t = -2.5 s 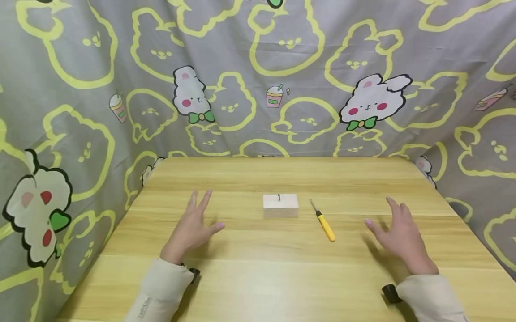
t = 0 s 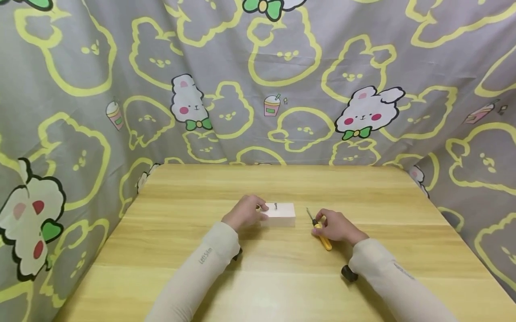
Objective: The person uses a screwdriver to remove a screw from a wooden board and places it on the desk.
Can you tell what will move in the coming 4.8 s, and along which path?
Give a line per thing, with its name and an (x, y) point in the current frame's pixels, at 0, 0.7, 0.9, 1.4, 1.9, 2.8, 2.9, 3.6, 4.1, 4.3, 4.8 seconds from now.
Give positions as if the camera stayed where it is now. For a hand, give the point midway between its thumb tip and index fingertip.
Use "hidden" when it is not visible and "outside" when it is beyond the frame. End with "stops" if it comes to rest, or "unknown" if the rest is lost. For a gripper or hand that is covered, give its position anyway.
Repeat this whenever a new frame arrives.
yellow-handled screwdriver: (319, 230) (319, 229) (319, 228) (316, 222) (315, 208) (323, 190) (322, 188) (310, 178) (300, 178) (297, 176) (293, 177)
right hand: (315, 228) (316, 226) (316, 223) (316, 218) (315, 211) (325, 183) (326, 179) (314, 169) (304, 167) (301, 166) (297, 167)

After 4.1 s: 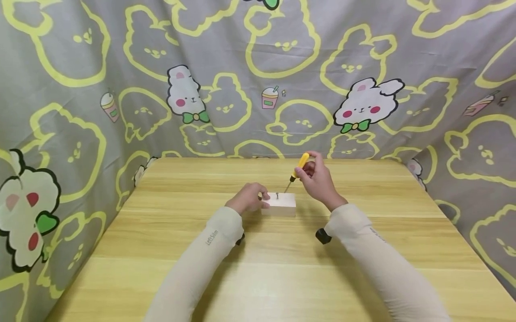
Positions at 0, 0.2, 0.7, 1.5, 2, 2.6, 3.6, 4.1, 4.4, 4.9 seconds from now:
yellow-handled screwdriver: (298, 171) (295, 170) (291, 170) (286, 170) (287, 171) (282, 171) stops
right hand: (302, 160) (299, 160) (295, 161) (289, 162) (289, 162) (282, 163) (278, 163) stops

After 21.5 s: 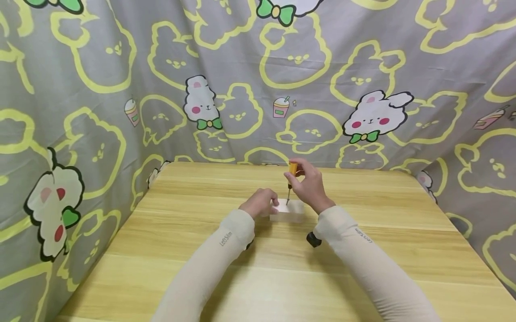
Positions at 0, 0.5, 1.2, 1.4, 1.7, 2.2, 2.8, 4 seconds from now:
yellow-handled screwdriver: (291, 178) (293, 178) (294, 178) (294, 178) (294, 177) (295, 177) (296, 176) (324, 183)
right hand: (288, 167) (292, 166) (293, 165) (292, 165) (293, 164) (294, 164) (296, 162) (324, 175)

